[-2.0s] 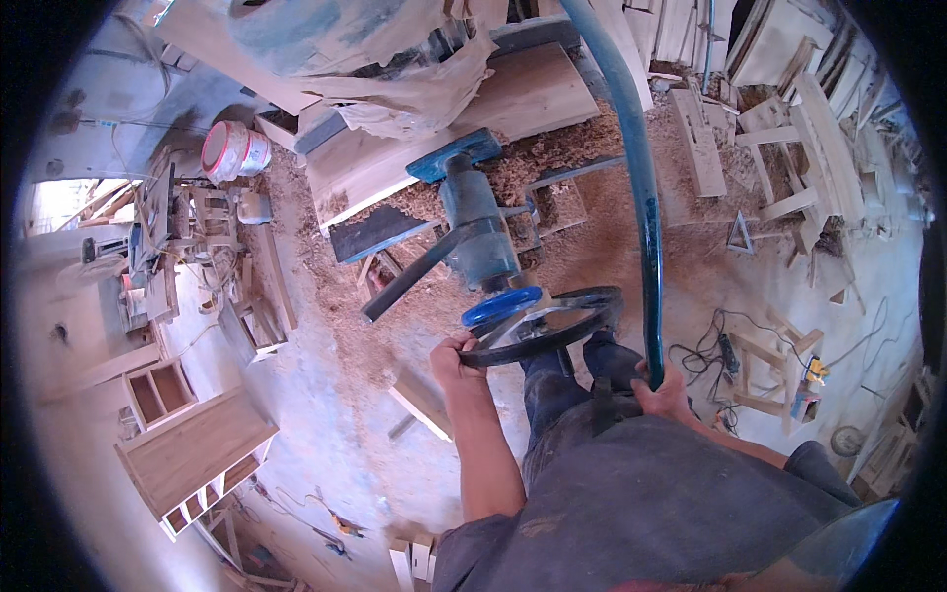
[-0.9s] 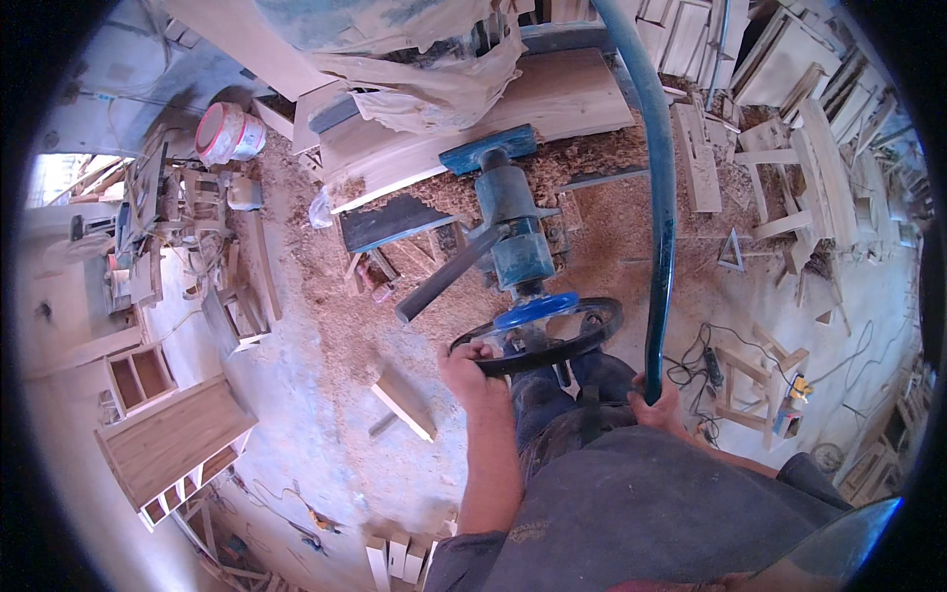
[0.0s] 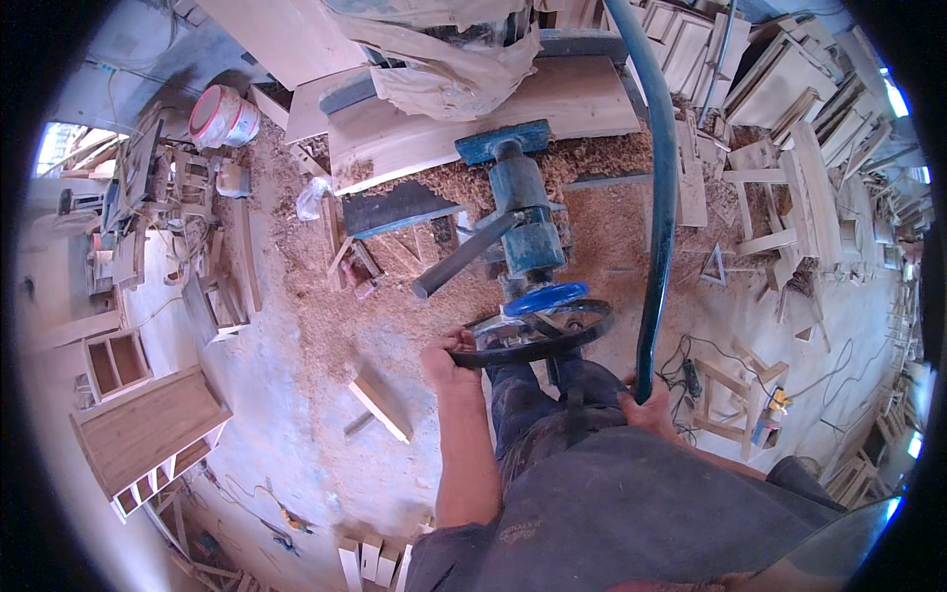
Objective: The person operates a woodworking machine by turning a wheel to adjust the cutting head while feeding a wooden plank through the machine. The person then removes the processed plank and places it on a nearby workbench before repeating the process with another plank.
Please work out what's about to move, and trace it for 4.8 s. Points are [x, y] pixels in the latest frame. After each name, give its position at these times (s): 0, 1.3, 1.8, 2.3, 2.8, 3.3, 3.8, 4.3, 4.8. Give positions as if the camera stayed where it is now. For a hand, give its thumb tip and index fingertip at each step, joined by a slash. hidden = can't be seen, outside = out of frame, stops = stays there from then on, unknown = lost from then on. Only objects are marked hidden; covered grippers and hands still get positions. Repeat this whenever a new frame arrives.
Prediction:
long curved teal lever: [664, 192] [691, 175] [689, 169] [712, 176] [724, 178] [726, 179] [745, 187] [749, 215] [748, 218]
left hand: [453, 341]/[441, 335] [558, 353]/[565, 344] [562, 341]/[551, 323] [553, 332]/[548, 329] [576, 356]/[581, 355] [537, 352]/[531, 338] [571, 343]/[574, 335] [578, 345]/[584, 341] [523, 345]/[531, 341]
right hand: [621, 396]/[629, 382] [633, 389]/[643, 378] [630, 390]/[640, 379] [639, 392]/[647, 380] [641, 390]/[650, 381] [641, 397]/[650, 387] [643, 394]/[650, 388] [655, 396]/[662, 388] [657, 404]/[664, 398]

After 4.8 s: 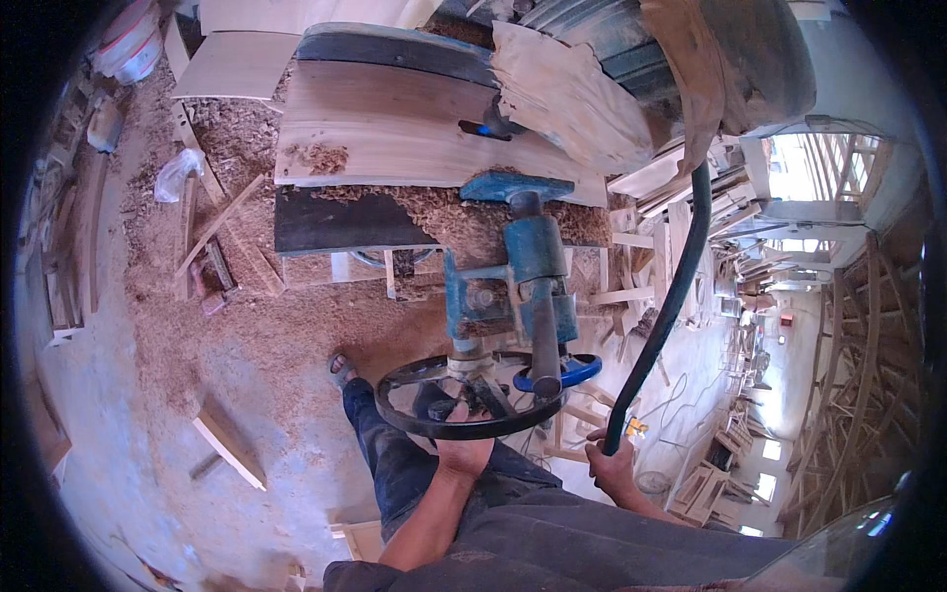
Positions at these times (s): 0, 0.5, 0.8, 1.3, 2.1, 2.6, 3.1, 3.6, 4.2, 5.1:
long curved teal lever: [676, 293] [681, 294] [685, 296] [688, 294] [698, 298] [792, 294] hidden hidden hidden hidden
wooden plank with cut slot: [447, 133] [447, 133] [447, 133] [447, 133] [447, 133] [447, 133] [447, 133] [447, 133] [430, 140] [319, 149]
short dark metal clamp handle: [543, 337] [543, 337] [543, 337] [543, 337] [543, 337] [543, 337] [543, 337] [627, 316] [615, 315] [615, 315]
left hand: [461, 405]/[471, 400] [460, 395]/[478, 393] [465, 394]/[488, 390] [465, 394]/[492, 391] [465, 393]/[469, 389] [361, 445]/[352, 427] [316, 341]/[329, 263] [600, 351]/[601, 318] [294, 124]/[282, 107] [166, 148]/[173, 139]
right hand: [589, 448]/[592, 442] [592, 452]/[596, 445] [597, 454]/[600, 449] [599, 456]/[602, 450] [614, 465]/[617, 459] [745, 500]/[770, 465] [795, 548]/[812, 544] [687, 428]/[698, 419] [542, 471]/[553, 463] [202, 306]/[213, 295]

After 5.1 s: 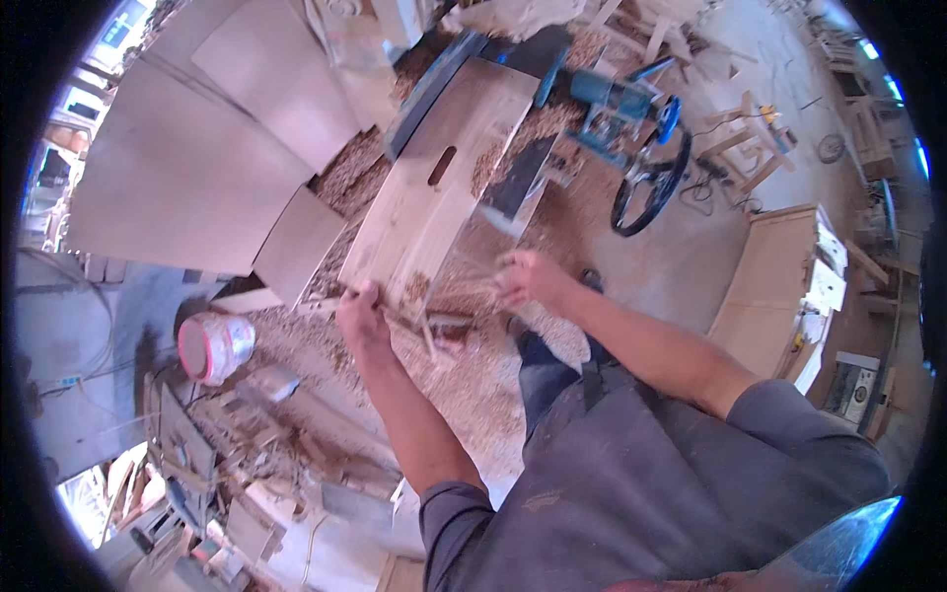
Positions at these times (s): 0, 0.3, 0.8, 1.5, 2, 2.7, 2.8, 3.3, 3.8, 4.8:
wooden plank with cut slot: [441, 178] [404, 330] [566, 264] [758, 214] [758, 207] [814, 209] [813, 207] [828, 207] [823, 264] [825, 286]
left hand: [372, 283]/[368, 277] [390, 492]/[373, 497] [613, 426]/[585, 379] [811, 285]/[804, 253] [791, 213]/[780, 192] [818, 214]/[807, 197] [824, 220]/[812, 204] [823, 234]/[820, 224] [796, 216]/[793, 212] [794, 217]/[783, 206]
right hand: [499, 286]/[495, 280] [428, 325]/[393, 317] [636, 326]/[608, 273] [768, 316]/[755, 313] [781, 288]/[770, 290] [829, 275]/[831, 269] [835, 266]/[832, 256] [839, 260]/[830, 248] [834, 278]/[830, 274] [818, 269]/[817, 272]

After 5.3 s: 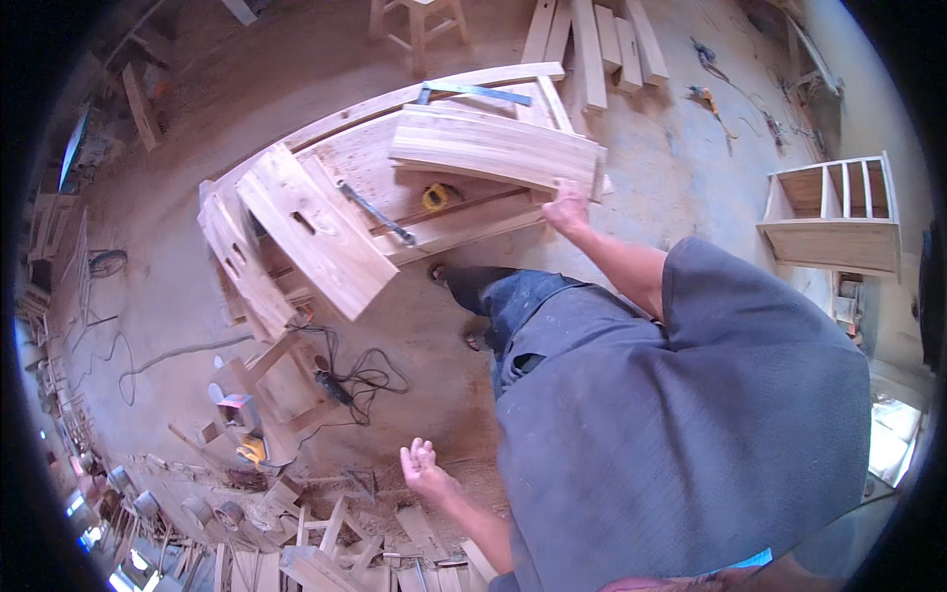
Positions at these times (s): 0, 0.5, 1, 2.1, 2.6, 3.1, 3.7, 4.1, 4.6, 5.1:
plain light wooden plank: [496, 148] [489, 166] [484, 167] [573, 504] [717, 509] [717, 522] [653, 552] [661, 543] [651, 553] [634, 564]
left hand: [422, 452]/[404, 450] [532, 421]/[511, 421] [526, 205]/[525, 207] [698, 457]/[678, 484] [761, 476]/[754, 482] [762, 482]/[757, 476] [693, 528]/[690, 526] [718, 506]/[714, 504] [693, 529]/[688, 526] [664, 551]/[679, 541]
right hand: [549, 204]/[554, 184] [573, 197]/[578, 202] [563, 227]/[556, 222] [607, 500]/[607, 501] [713, 513]/[706, 515] [711, 525]/[705, 522] [683, 521]/[677, 518] [665, 506]/[660, 502] [648, 523]/[645, 521] outside/[568, 590]

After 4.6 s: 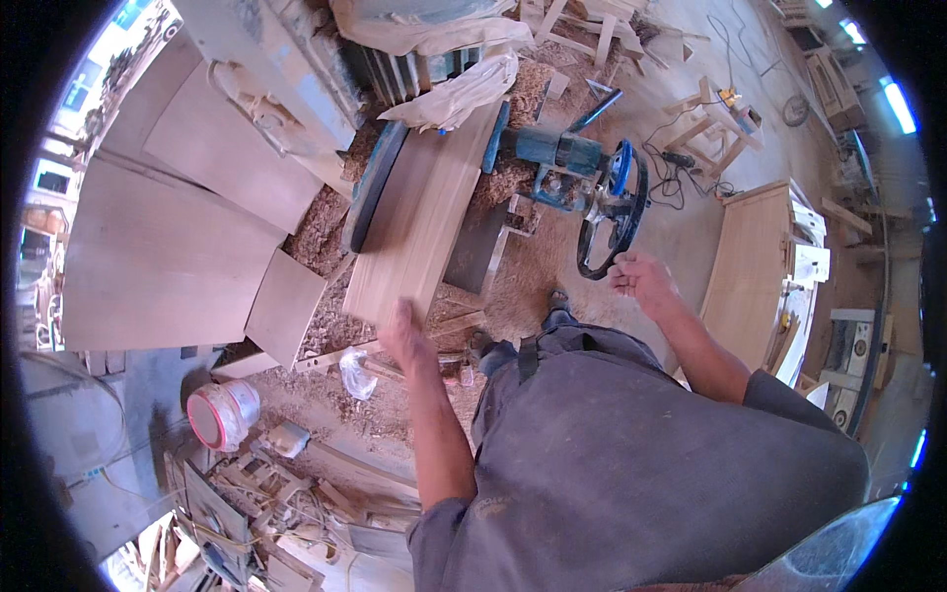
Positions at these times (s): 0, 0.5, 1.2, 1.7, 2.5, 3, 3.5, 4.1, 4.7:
long curved teal lever: hidden hidden hidden hidden hidden outside [638, 9] [636, 17] [635, 24]
plain light wooden plank: [426, 210] [444, 171] [442, 170] [443, 175] [446, 166] stops
short dark metal clamp handle: [595, 111] [595, 111] [588, 159] [587, 164] [586, 172] stops
left hand: [402, 303]/[396, 299] [431, 227]/[384, 264] [428, 228]/[383, 260] [429, 271]/[418, 281] [583, 266]/[575, 269] [586, 274]/[580, 272] stops
right hand: [625, 262]/[620, 262] [669, 117]/[655, 116] [586, 148]/[592, 170] [571, 153]/[554, 175] [837, 57]/[821, 26] [786, 125]/[769, 103] [761, 143]/[755, 131] [746, 150]/[740, 139] [739, 153]/[733, 142]

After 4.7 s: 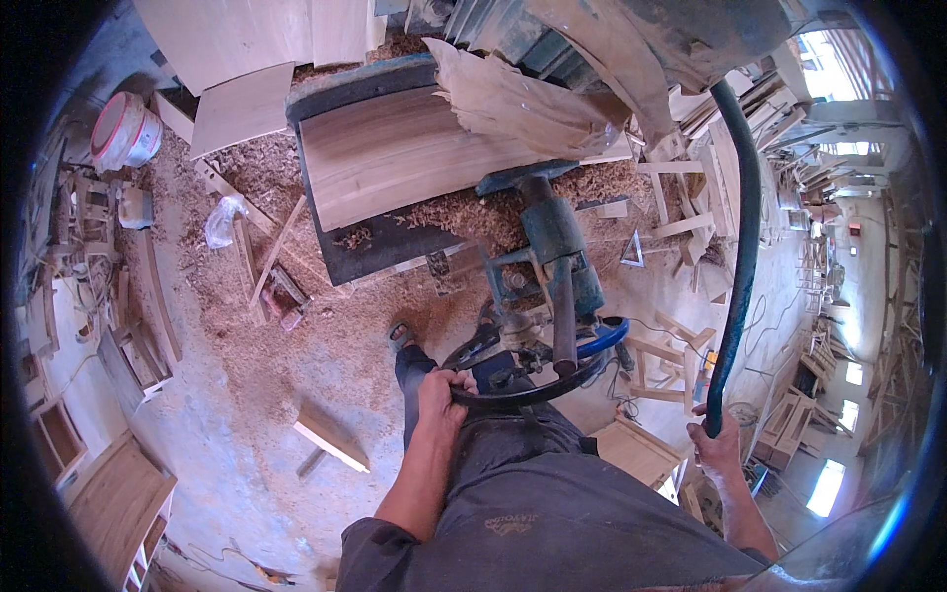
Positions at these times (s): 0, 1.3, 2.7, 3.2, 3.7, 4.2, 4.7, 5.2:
large black handwheel: [528, 364] [524, 363] [532, 356] [544, 350] [534, 346] [537, 348] [541, 349] [544, 348]
long curved teal lever: [747, 249] [725, 238] [726, 229] [794, 257] [763, 246] [747, 246] [732, 242] [728, 238]
left hand: [457, 376]/[447, 365] [457, 378]/[446, 368] [465, 371]/[458, 363] [466, 365]/[452, 352] [458, 359]/[454, 343] [457, 363]/[456, 348] [461, 362]/[460, 349] [471, 368]/[466, 350]
right hand: [691, 431]/[697, 418] [671, 412]/[675, 400] [704, 435]/[718, 401] [780, 453]/[792, 420] [744, 433]/[754, 411] [725, 426]/[732, 408] [709, 416]/[717, 400] [707, 413]/[715, 396]

